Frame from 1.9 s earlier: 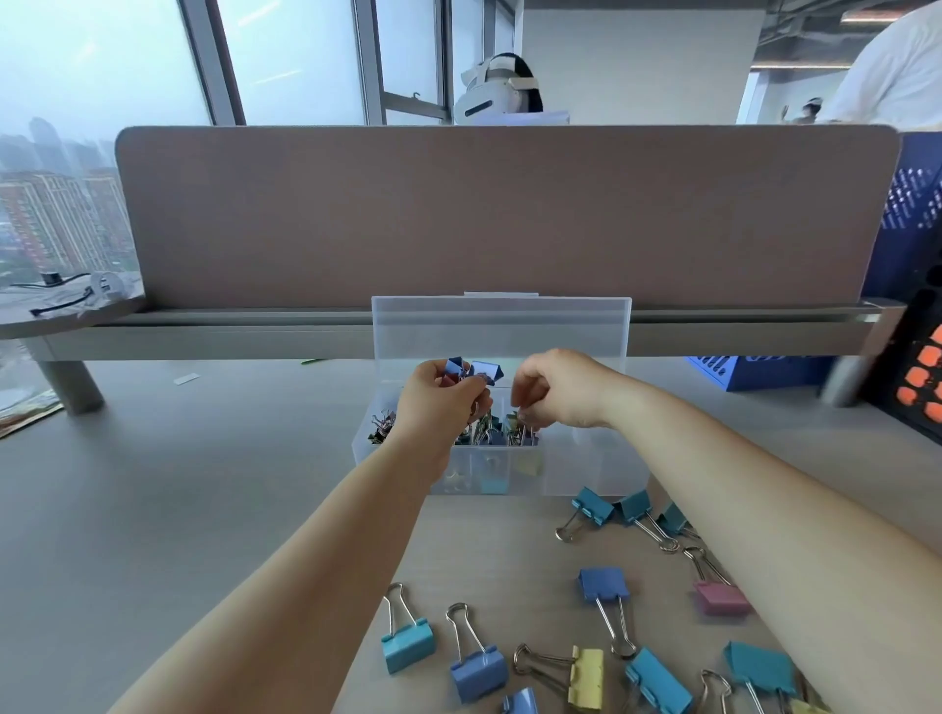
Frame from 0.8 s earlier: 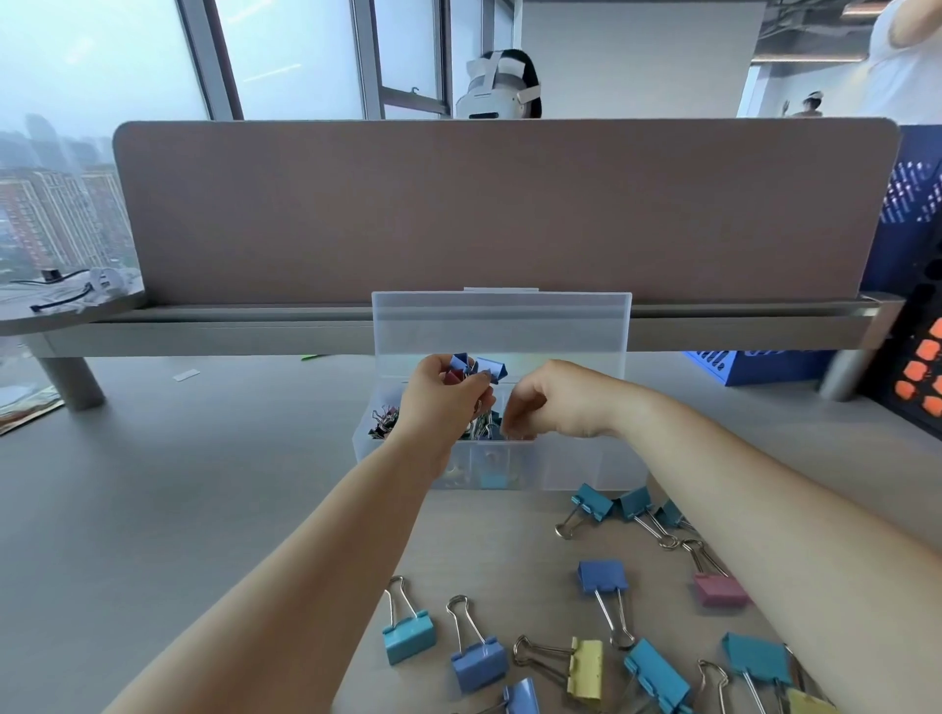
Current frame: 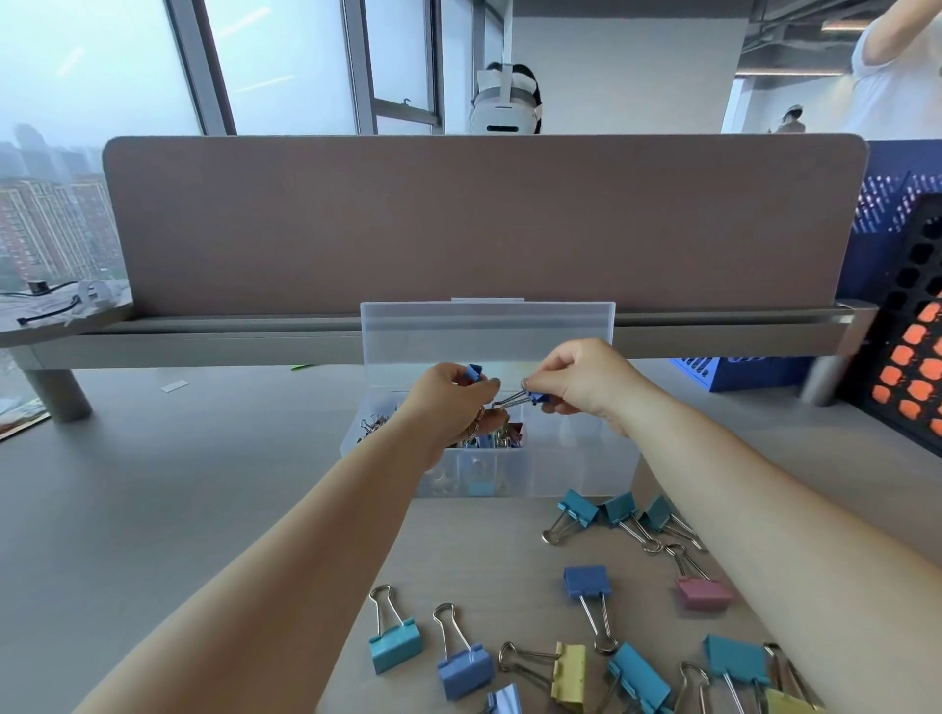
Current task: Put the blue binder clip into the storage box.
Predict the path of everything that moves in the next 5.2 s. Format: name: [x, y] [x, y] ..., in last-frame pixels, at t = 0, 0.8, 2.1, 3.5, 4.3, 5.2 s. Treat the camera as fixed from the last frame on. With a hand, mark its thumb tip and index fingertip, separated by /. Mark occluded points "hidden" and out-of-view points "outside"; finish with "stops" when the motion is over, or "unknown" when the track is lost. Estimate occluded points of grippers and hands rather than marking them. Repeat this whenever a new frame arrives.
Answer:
small blue binder clip: [536, 397] [514, 437] hidden hidden hidden hidden
small blue binder clip: [473, 374] [487, 403] [503, 410] [512, 377] [509, 425] [524, 400]
left hand: [499, 381]/[493, 383] [523, 445]/[494, 428] [506, 424]/[493, 426] [503, 401]/[512, 404] [501, 373]/[477, 371] [477, 358]/[461, 358]
right hand: [524, 383]/[533, 381] [524, 440]/[510, 431] [506, 436]/[509, 435] [518, 372]/[516, 374] [505, 426]/[511, 426] [529, 386]/[531, 391]

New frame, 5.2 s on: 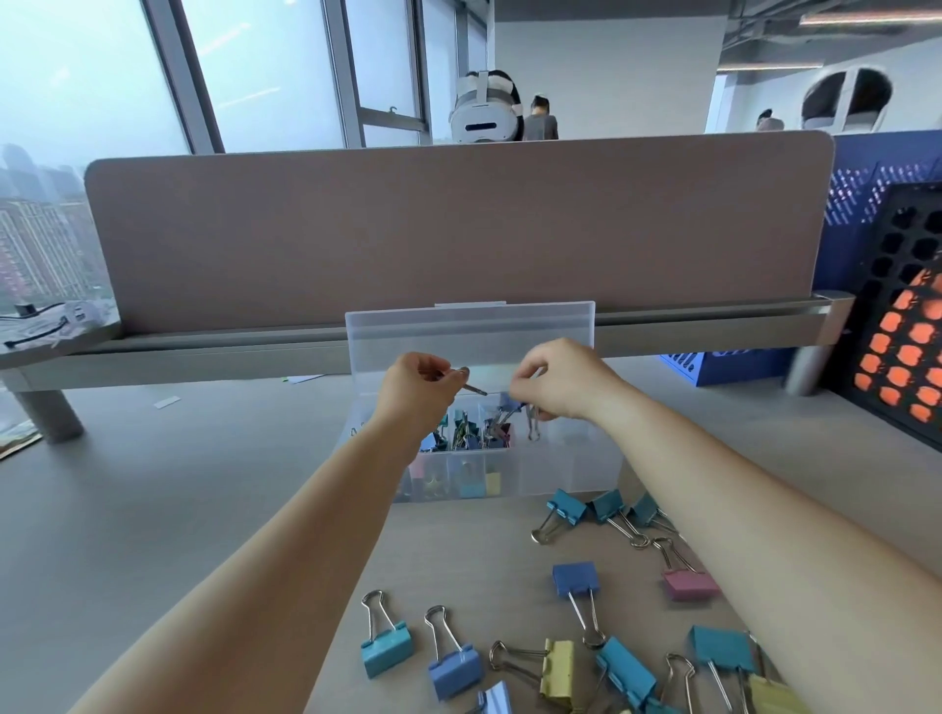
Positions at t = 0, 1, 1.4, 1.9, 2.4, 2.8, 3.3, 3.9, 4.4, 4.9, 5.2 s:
small blue binder clip: [509, 402] [535, 443] [535, 443] [535, 443] [535, 443] hidden hidden hidden hidden hidden hidden
small pink binder clip: [459, 380] [499, 392] [525, 387] [529, 432] [529, 432] [529, 432] [529, 432] [529, 432] [529, 432] [529, 432] hidden
left hand: [462, 363]/[447, 363] [508, 379]/[490, 375] [498, 374]/[501, 374] [507, 408]/[497, 398] [507, 419]/[492, 421] [485, 416]/[482, 430] [481, 387]/[476, 406] [514, 432]/[502, 435] [492, 408]/[488, 428] [416, 476]/[422, 475] [413, 613]/[412, 555]
right hand: [513, 388]/[516, 393] [539, 367]/[526, 379] [525, 395]/[525, 389] [522, 383]/[517, 392] [513, 384]/[509, 393] [489, 426]/[497, 428] [498, 393]/[502, 391] [533, 407]/[519, 416] [543, 399]/[514, 419] [567, 475]/[546, 470] [581, 531]/[535, 503]

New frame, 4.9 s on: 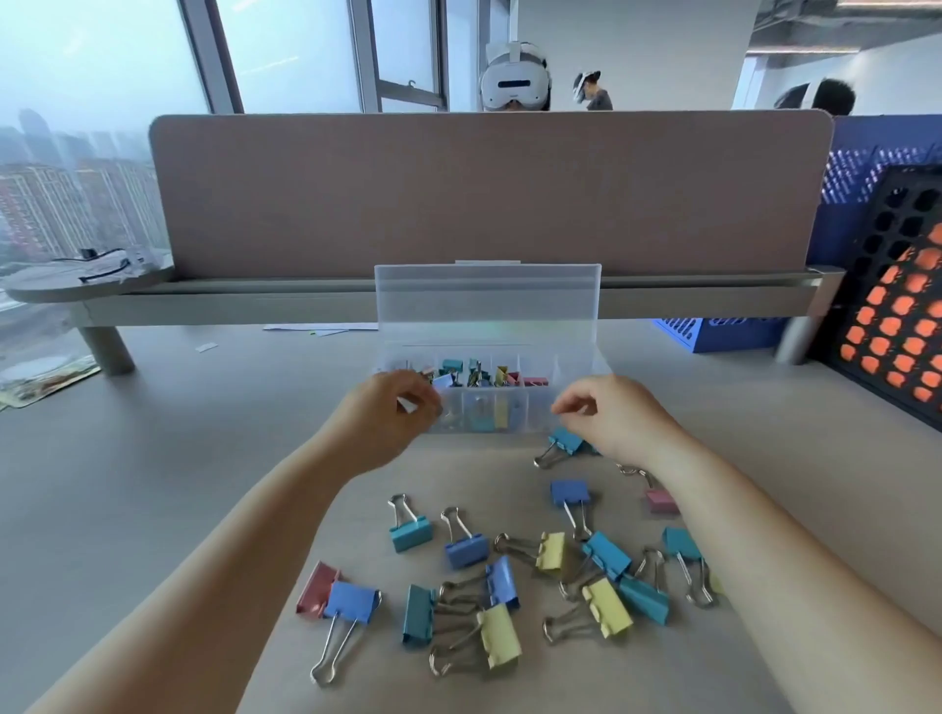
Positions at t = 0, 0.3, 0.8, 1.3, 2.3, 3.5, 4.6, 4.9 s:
light teal binder clip: [411, 533] [411, 533] [422, 508] [417, 501] hidden hidden hidden hidden
blue binder clip: [467, 551] [467, 551] [467, 551] [467, 551] hidden [455, 588] [507, 466] [558, 353]
teal binder clip: [567, 440] [566, 455] [553, 457] [517, 500] hidden hidden hidden hidden
reddish pink binder clip: [318, 589] [318, 589] [318, 589] [321, 585] [326, 578] [317, 560] [436, 470] [526, 347]
blue binder clip: [350, 602] [350, 602] [350, 602] [350, 602] [350, 602] [376, 563] [440, 458] hidden
left hand: [436, 403]/[442, 403] [431, 511]/[430, 471] [420, 503]/[421, 473] [426, 498]/[436, 482] [327, 600]/[346, 556] [354, 510]/[331, 521] [456, 420]/[456, 454] [536, 311]/[536, 336]
right hand: [567, 411]/[550, 408] [577, 459]/[538, 436] [534, 454]/[538, 452] [515, 462]/[491, 460] [450, 541]/[478, 533] [395, 515]/[428, 520] [487, 432]/[489, 463] [544, 324]/[525, 335]

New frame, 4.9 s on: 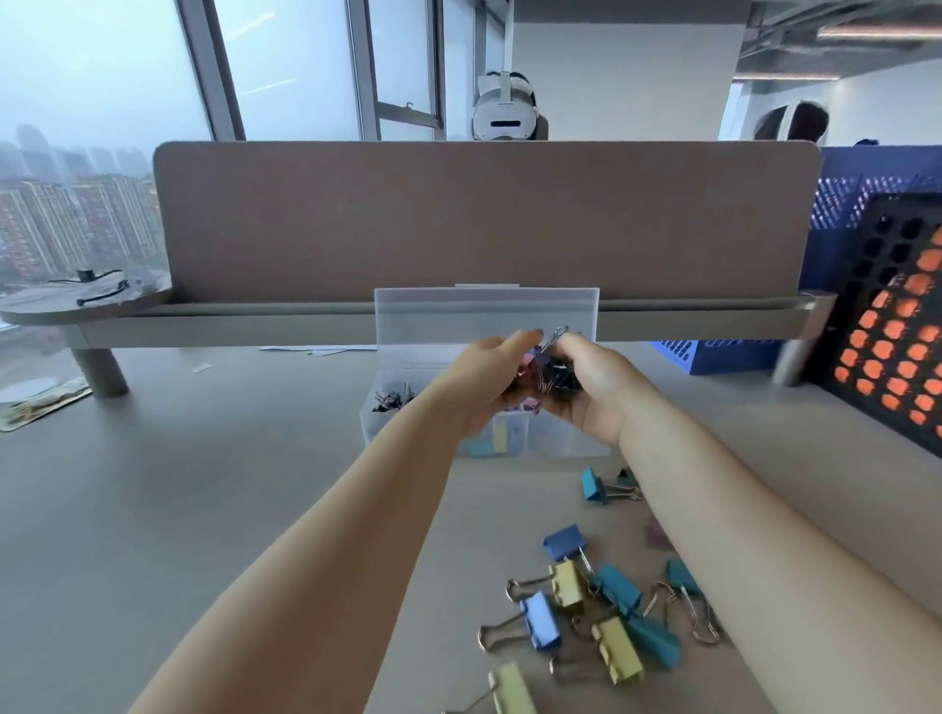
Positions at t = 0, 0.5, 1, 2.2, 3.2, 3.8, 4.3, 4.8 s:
blue binder clip: [559, 377] hidden hidden hidden [538, 386] [548, 369] [551, 404] hidden
reddish pink binder clip: [528, 371] [538, 393] hidden hidden hidden hidden hidden hidden
left hand: [538, 335]/[538, 359] [543, 362]/[548, 372] [531, 390]/[538, 387] [561, 397]/[549, 355] [536, 389]/[538, 372] [533, 389]/[546, 396] [541, 387]/[542, 384] [530, 390]/[546, 389]
right hand: [546, 348]/[527, 358] [559, 358]/[548, 362] [552, 363]/[544, 375] [570, 368]/[571, 365] [559, 387]/[550, 394] [577, 335]/[563, 339] [552, 359]/[539, 370] [542, 379]/[555, 365]

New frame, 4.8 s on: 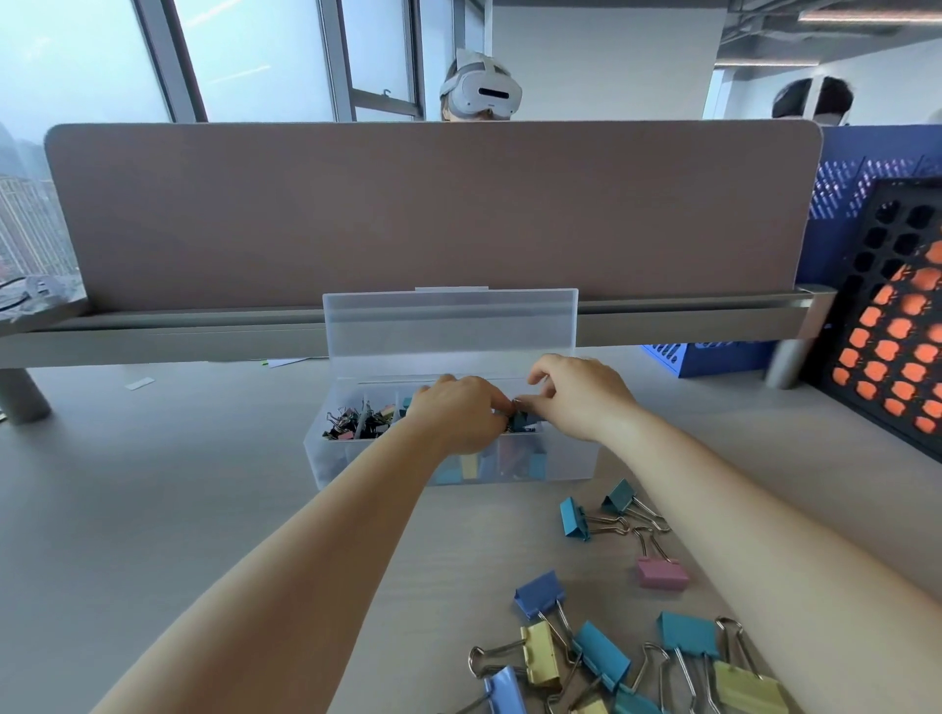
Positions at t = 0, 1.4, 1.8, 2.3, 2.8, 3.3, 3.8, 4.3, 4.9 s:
blue binder clip: hidden [532, 414] [531, 414] [575, 405] hidden hidden hidden hidden hidden
blue binder clip: [537, 595] [537, 595] [537, 595] [537, 595] [537, 595] [537, 595] [537, 595] [537, 588] [520, 578]
teal binder clip: [573, 518] [573, 518] [573, 518] [573, 518] [573, 518] [553, 503] [500, 540] hidden hidden
pink binder clip: [661, 573] [661, 573] [661, 573] [661, 573] [661, 573] [661, 573] [668, 551] [741, 560] [673, 579]
large teal binder clip: [687, 633] [687, 633] [687, 633] [687, 633] [687, 633] [687, 633] [687, 633] [687, 633] [708, 634]
left hand: [501, 408]/[519, 405] [507, 407]/[509, 392] [512, 399]/[504, 399] [530, 372]/[535, 379] [501, 426]/[507, 416] [567, 522]/[563, 481] [501, 522]/[515, 527] [564, 584]/[516, 563] [533, 572]/[509, 557]
right hand: [514, 395]/[529, 377] [549, 398]/[532, 397] [539, 393]/[528, 396] [583, 379]/[564, 389] [607, 443]/[608, 435] [674, 492]/[642, 494] [636, 550]/[653, 540] [685, 556]/[728, 578] [614, 562]/[645, 564]

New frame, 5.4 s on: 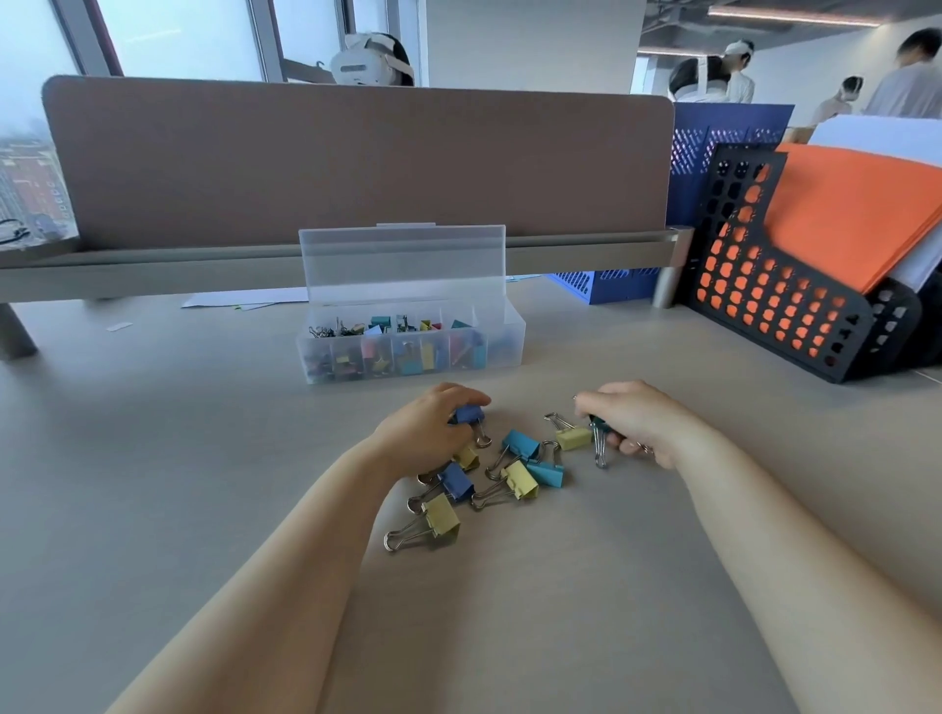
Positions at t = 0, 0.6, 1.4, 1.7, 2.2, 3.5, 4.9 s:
blue binder clip: [468, 415] [446, 409] [412, 398] hidden hidden hidden hidden
yellow binder clip: [467, 458] [467, 458] [467, 458] [467, 458] hidden hidden [465, 426]
large teal binder clip: [599, 424] [571, 420] [591, 428] [554, 419] hidden hidden hidden
large yellow binder clip: [574, 437] [573, 454] [562, 412] hidden hidden hidden hidden
teal binder clip: [521, 445] [521, 445] [521, 445] [521, 445] [503, 444] [501, 412] [505, 404]
left hand: [463, 425]/[490, 396] [456, 405]/[465, 400] [433, 377]/[433, 379] [453, 416]/[428, 419] [477, 458]/[433, 443] [463, 406]/[445, 394] [491, 439]/[471, 400]
right hand: [576, 410]/[589, 417] [539, 429]/[579, 422] [553, 394]/[525, 386] [523, 450]/[510, 416] [507, 449]/[496, 437] [493, 403]/[512, 413] [503, 390]/[524, 408]

